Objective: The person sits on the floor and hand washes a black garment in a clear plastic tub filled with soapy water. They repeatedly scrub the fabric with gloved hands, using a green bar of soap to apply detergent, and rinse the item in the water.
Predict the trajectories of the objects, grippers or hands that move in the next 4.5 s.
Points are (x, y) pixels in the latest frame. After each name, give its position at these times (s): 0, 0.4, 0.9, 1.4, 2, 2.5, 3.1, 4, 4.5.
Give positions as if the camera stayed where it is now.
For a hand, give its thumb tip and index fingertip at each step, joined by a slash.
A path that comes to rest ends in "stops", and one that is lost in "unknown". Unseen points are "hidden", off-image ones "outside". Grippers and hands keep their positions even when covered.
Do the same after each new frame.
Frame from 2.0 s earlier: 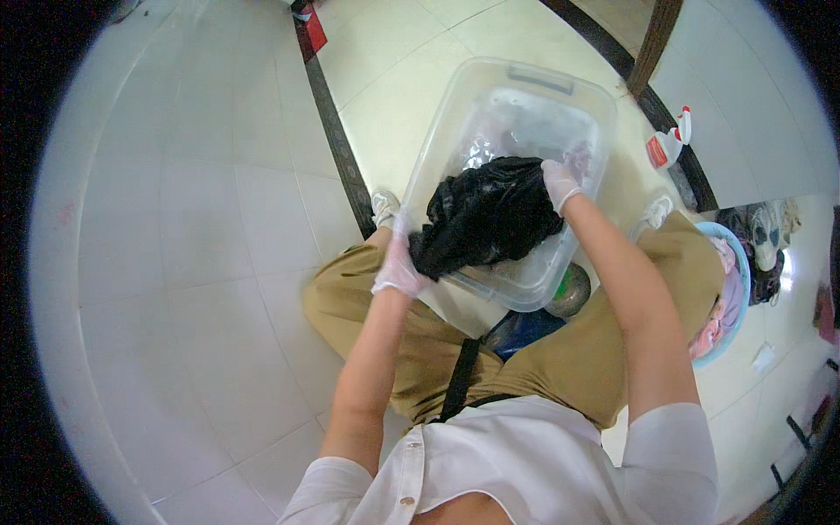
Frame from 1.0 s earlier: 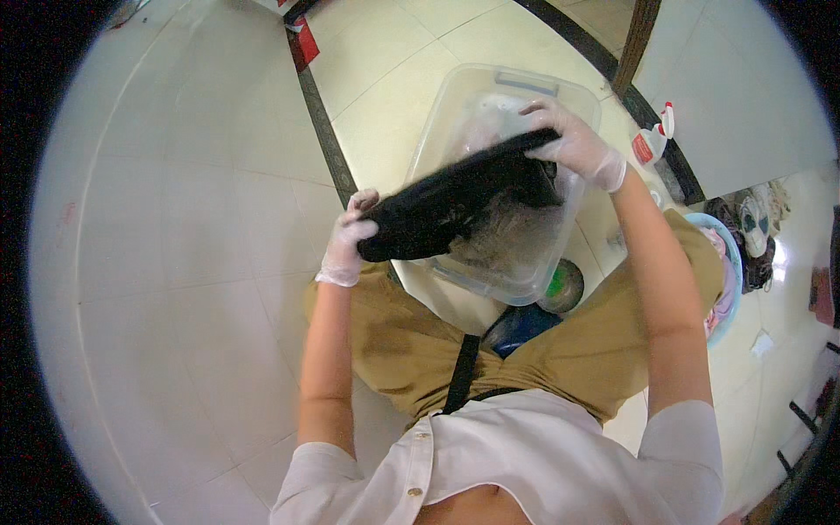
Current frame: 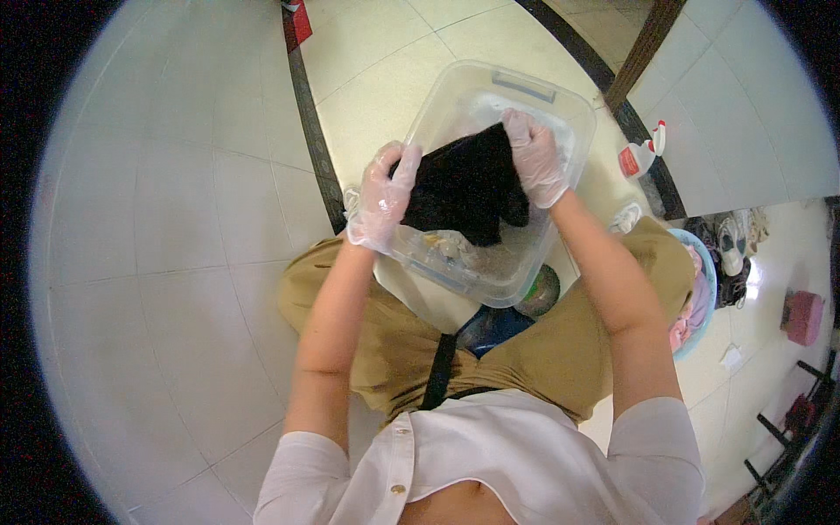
black garment: (466, 186) (483, 209) (486, 215) (469, 222) (475, 216) (495, 212) (479, 172) (475, 208) (484, 209)
left hand: (429, 161)/(428, 168) (456, 234)/(449, 230) (445, 215)/(435, 219) (413, 191)/(417, 201) (438, 232)/(434, 208) (453, 184)/(471, 183) (453, 172)/(452, 178) (445, 224)/(441, 207) (485, 190)/(472, 173)
right hand: (497, 123)/(496, 131) (503, 211)/(511, 210) (522, 204)/(526, 199) (512, 191)/(514, 175) (517, 193)/(512, 177) (449, 209)/(455, 200) (510, 133)/(518, 140) (497, 180)/(498, 168) (505, 196)/(504, 175)

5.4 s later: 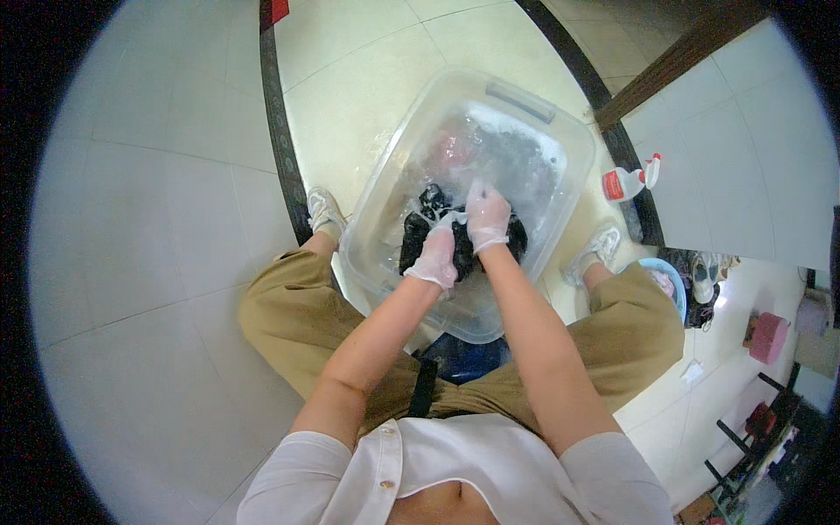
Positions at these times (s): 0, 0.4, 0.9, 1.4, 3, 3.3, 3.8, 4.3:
black garment: (458, 240) (454, 238) (451, 241) (445, 237) (434, 222) (437, 228) (442, 230) (449, 220)
left hand: (448, 205)/(458, 210) (445, 223)/(463, 224) (437, 224)/(416, 198) (436, 209)/(430, 194) (454, 194)/(468, 194) (448, 180)/(457, 188) (448, 235)/(422, 202) (421, 193)/(443, 188)
right hand: (463, 184)/(461, 200) (471, 166)/(478, 182) (478, 220)/(482, 208) (467, 215)/(482, 196) (474, 178)/(472, 192) (464, 183)/(459, 195) (468, 235)/(478, 203) (497, 204)/(494, 178)

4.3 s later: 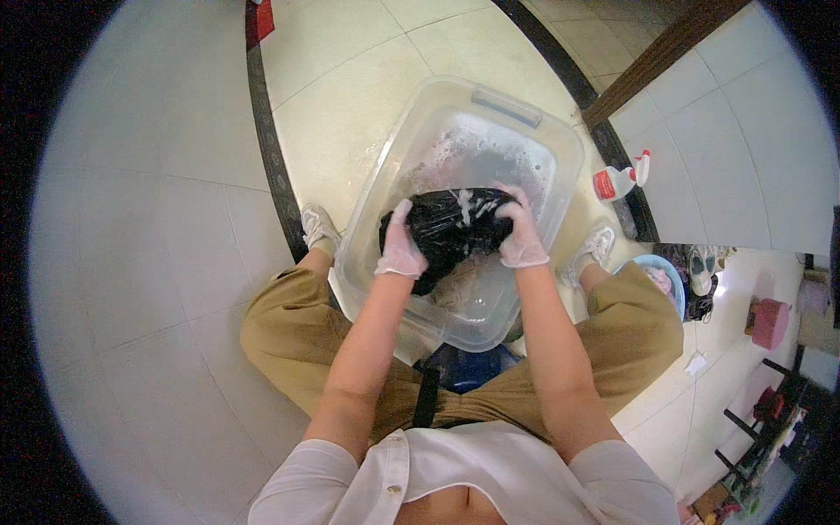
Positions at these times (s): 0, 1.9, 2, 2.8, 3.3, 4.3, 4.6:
black garment: (450, 230) (412, 246) (425, 251) (436, 213) (454, 230) (461, 236) (466, 236)
left hand: (421, 204)/(444, 198) (391, 211)/(388, 202) (401, 229)/(395, 210) (357, 211)/(370, 199) (430, 226)/(421, 212) (463, 221)/(463, 217) (453, 208)/(465, 216)
right hand: (497, 213)/(494, 187) (461, 209)/(478, 206) (468, 231)/(485, 222) (520, 128)/(500, 130) (472, 239)/(489, 191) (457, 218)/(462, 205) (449, 224)/(453, 219)

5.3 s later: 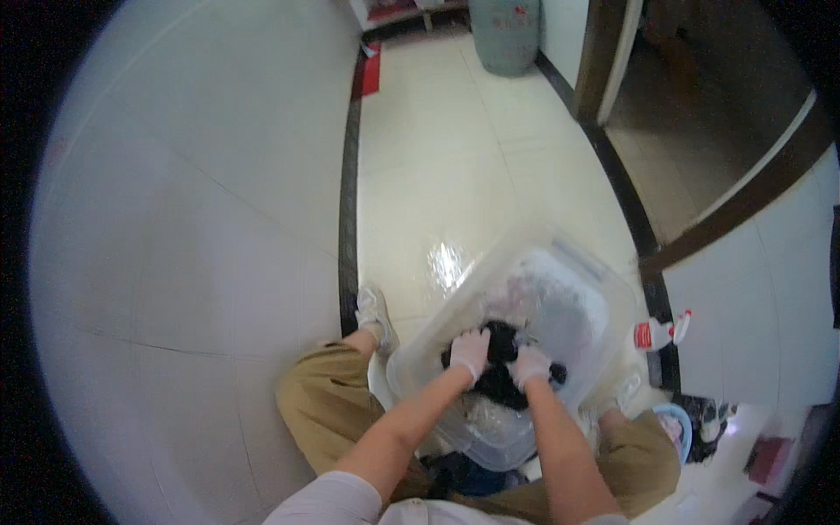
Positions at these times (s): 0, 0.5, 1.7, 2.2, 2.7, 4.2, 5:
black garment: (499, 364) (517, 358) (498, 358) (509, 355) (501, 366) (518, 352) (496, 387)
left hand: (483, 354)/(483, 336) (500, 316)/(521, 322) (487, 376)/(486, 332) (472, 346)/(484, 339) (480, 334)/(504, 334) (523, 314)/(518, 318) (488, 374)/(490, 338)
right hand: (506, 366)/(521, 352) (542, 330)/(551, 315) (506, 390)/(521, 348) (550, 355)/(556, 332) (489, 345)/(499, 340) (561, 300)/(563, 299) (524, 380)/(521, 353)

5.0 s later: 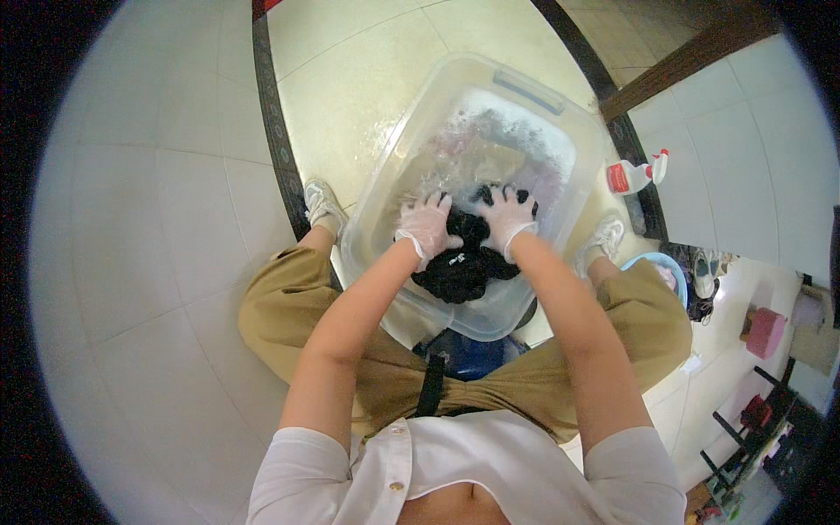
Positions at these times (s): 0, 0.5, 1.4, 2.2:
black garment: (466, 249) (467, 242) (470, 224) (454, 253)
left hand: (453, 236)/(446, 196) (434, 228)/(425, 214) (421, 183)/(455, 186) (441, 227)/(438, 205)
right hand: (494, 236)/(484, 207) (516, 215)/(511, 198) (441, 215)/(443, 198) (464, 233)/(481, 203)

